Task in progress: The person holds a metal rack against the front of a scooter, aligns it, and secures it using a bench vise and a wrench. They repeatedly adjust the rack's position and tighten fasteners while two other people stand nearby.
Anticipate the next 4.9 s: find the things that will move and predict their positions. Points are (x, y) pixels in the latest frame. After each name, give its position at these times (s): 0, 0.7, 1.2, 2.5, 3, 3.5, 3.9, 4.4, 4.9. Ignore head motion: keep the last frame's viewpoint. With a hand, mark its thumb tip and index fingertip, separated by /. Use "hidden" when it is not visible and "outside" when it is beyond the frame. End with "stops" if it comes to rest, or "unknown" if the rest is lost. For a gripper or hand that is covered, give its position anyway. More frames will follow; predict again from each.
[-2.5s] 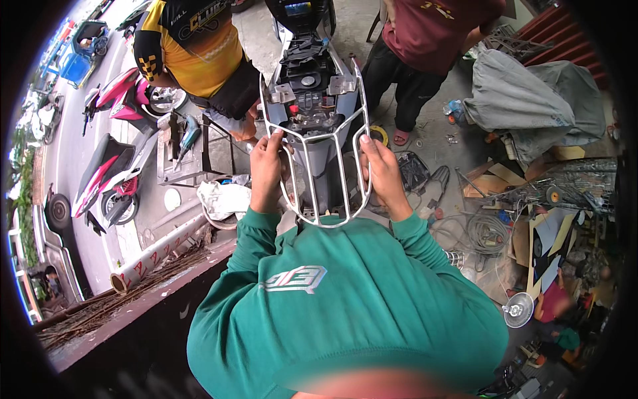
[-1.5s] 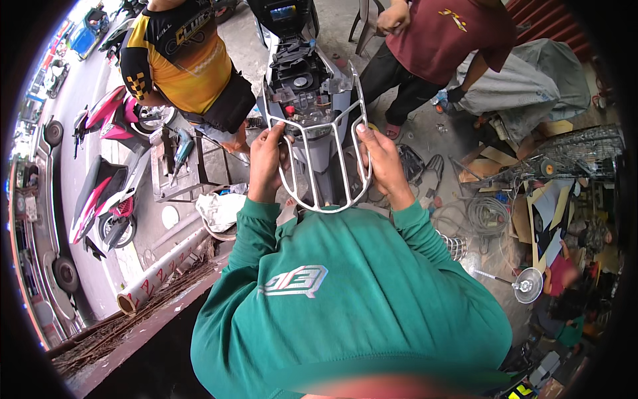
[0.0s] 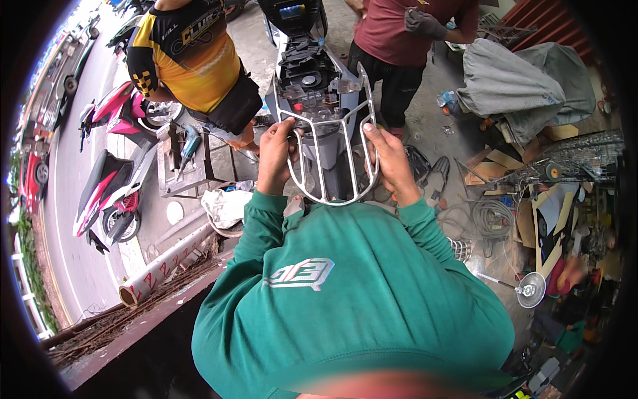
silver tubular metal luggage rack: (327, 126) (329, 126) (330, 130) (332, 174) (328, 170) (330, 171) stops
left hand: (290, 119)/(295, 126) (294, 120)/(298, 128) (293, 126)/(296, 127) (303, 174)/(304, 173) (298, 168)/(300, 169) (305, 165)/(304, 172) stops
right hand: (369, 125)/(368, 145) (371, 127)/(368, 146) (370, 132)/(367, 144) (350, 171)/(360, 179) (346, 167)/(356, 177) (349, 170)/(357, 177) (349, 173)/(362, 166) (351, 174)/(368, 166) (352, 176)/(367, 169)

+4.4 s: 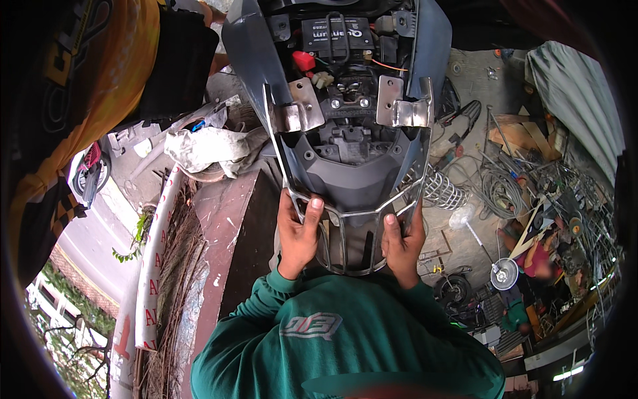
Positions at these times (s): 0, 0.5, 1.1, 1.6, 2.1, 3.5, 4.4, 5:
silver tubular metal luggage rack: (357, 211) (356, 214) (354, 214) (355, 214) (354, 214) (358, 210) (389, 266) (404, 311)
left hand: (317, 199)/(310, 190) (319, 200)/(312, 194) (312, 204)/(304, 191) (311, 205)/(302, 190) (312, 203)/(306, 194) (317, 197)/(312, 195) (337, 267)/(330, 255) (332, 310)/(321, 285)
right hand: (388, 215)/(413, 187) (389, 218)/(411, 191) (387, 220)/(406, 194) (387, 220)/(405, 194) (387, 219)/(406, 194) (392, 217)/(413, 189) (438, 275)/(437, 241) (461, 331)/(458, 294)

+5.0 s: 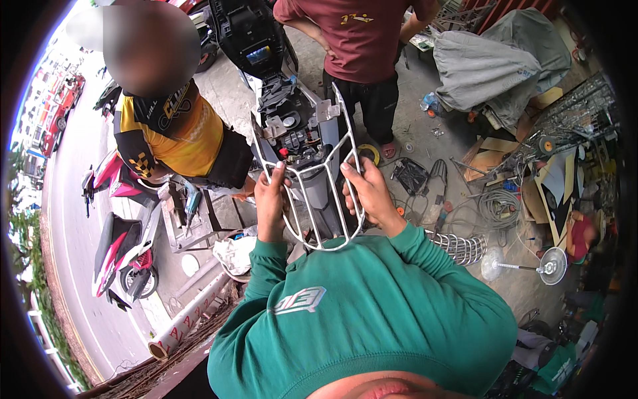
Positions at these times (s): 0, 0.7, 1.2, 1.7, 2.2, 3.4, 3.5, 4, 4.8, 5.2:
right hand: (346, 164)/(347, 166) (345, 157)/(346, 162) (345, 157)/(345, 160) (346, 156)/(346, 161) (346, 158)/(345, 162) (346, 160)/(345, 164) (347, 161)/(346, 164) (347, 162)/(347, 164) (334, 176)/(349, 167) (335, 172)/(349, 164)

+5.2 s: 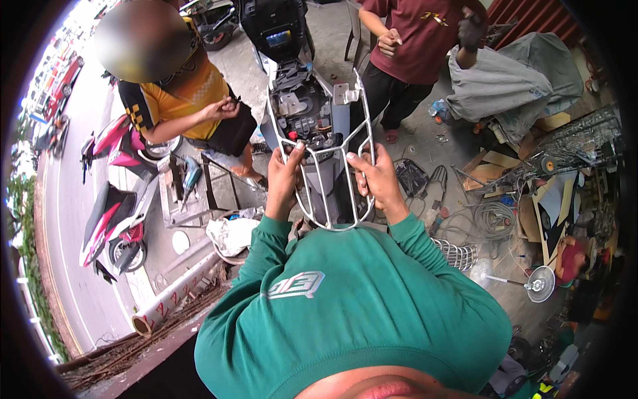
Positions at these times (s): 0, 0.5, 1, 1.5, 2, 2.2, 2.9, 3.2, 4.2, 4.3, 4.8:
silver tubular metal luggage rack: (328, 152) (326, 150) (329, 150) (328, 152) (323, 155) (324, 154) (317, 172) (314, 172) (322, 164) stops
left hand: (299, 145)/(297, 151) (298, 145)/(297, 151) (301, 145)/(299, 151) (300, 145)/(299, 152) (295, 146)/(295, 154) (295, 146)/(295, 156) (288, 159)/(288, 164) (287, 163)/(288, 168) (297, 153)/(293, 161) stops
right hand: (350, 156)/(363, 151) (352, 148)/(362, 148) (355, 150)/(364, 150) (355, 153)/(362, 155) (351, 157)/(360, 158) (353, 157)/(360, 158) (336, 172)/(349, 173) (335, 172)/(348, 171) (344, 167)/(358, 167) stops

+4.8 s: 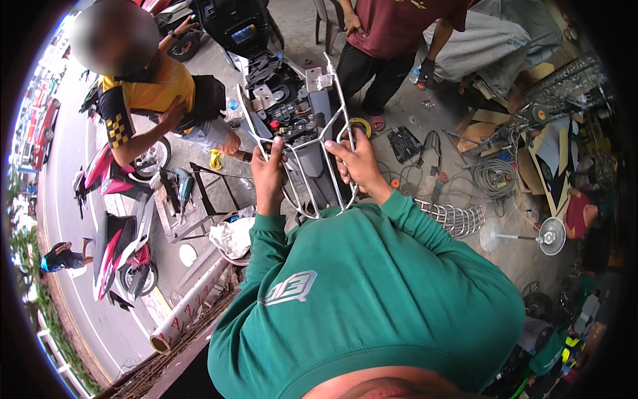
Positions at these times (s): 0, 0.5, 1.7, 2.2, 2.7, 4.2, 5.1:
silver tubular metal luggage rack: (306, 146) (307, 144) (312, 170) (314, 170) (316, 175) stops
left hand: (278, 139)/(275, 147) (280, 136)/(279, 144) (290, 168)/(289, 177) (294, 168)/(292, 176) (296, 172)/(296, 177) stops
right hand: (329, 143)/(343, 141) (330, 142)/(344, 140) (326, 163)/(338, 164) (328, 161)/(339, 164) (331, 166)/(343, 171) (335, 170)/(345, 170) (336, 170)/(344, 169)

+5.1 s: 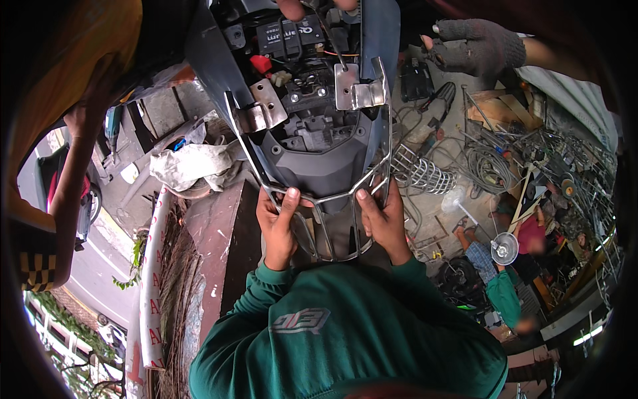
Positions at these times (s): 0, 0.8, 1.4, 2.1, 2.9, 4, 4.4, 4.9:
silver tubular metal luggage rack: (333, 197) (334, 195) (357, 255) (398, 325) (426, 281) (126, 226) (79, 180) (48, 128)
left hand: (292, 189)/(289, 187) (285, 184)/(292, 188) (306, 271)/(298, 242) (369, 293)/(346, 286) (414, 318)/(387, 317) (114, 237)/(100, 224) (43, 186)/(43, 187) unknown
right hand: (360, 192)/(369, 184) (381, 195)/(378, 196) (408, 245)/(405, 233) (432, 353)/(435, 335) (454, 250)/(433, 241) (279, 176)/(269, 153) (121, 109)/(130, 78) (81, 63)/(99, 42)

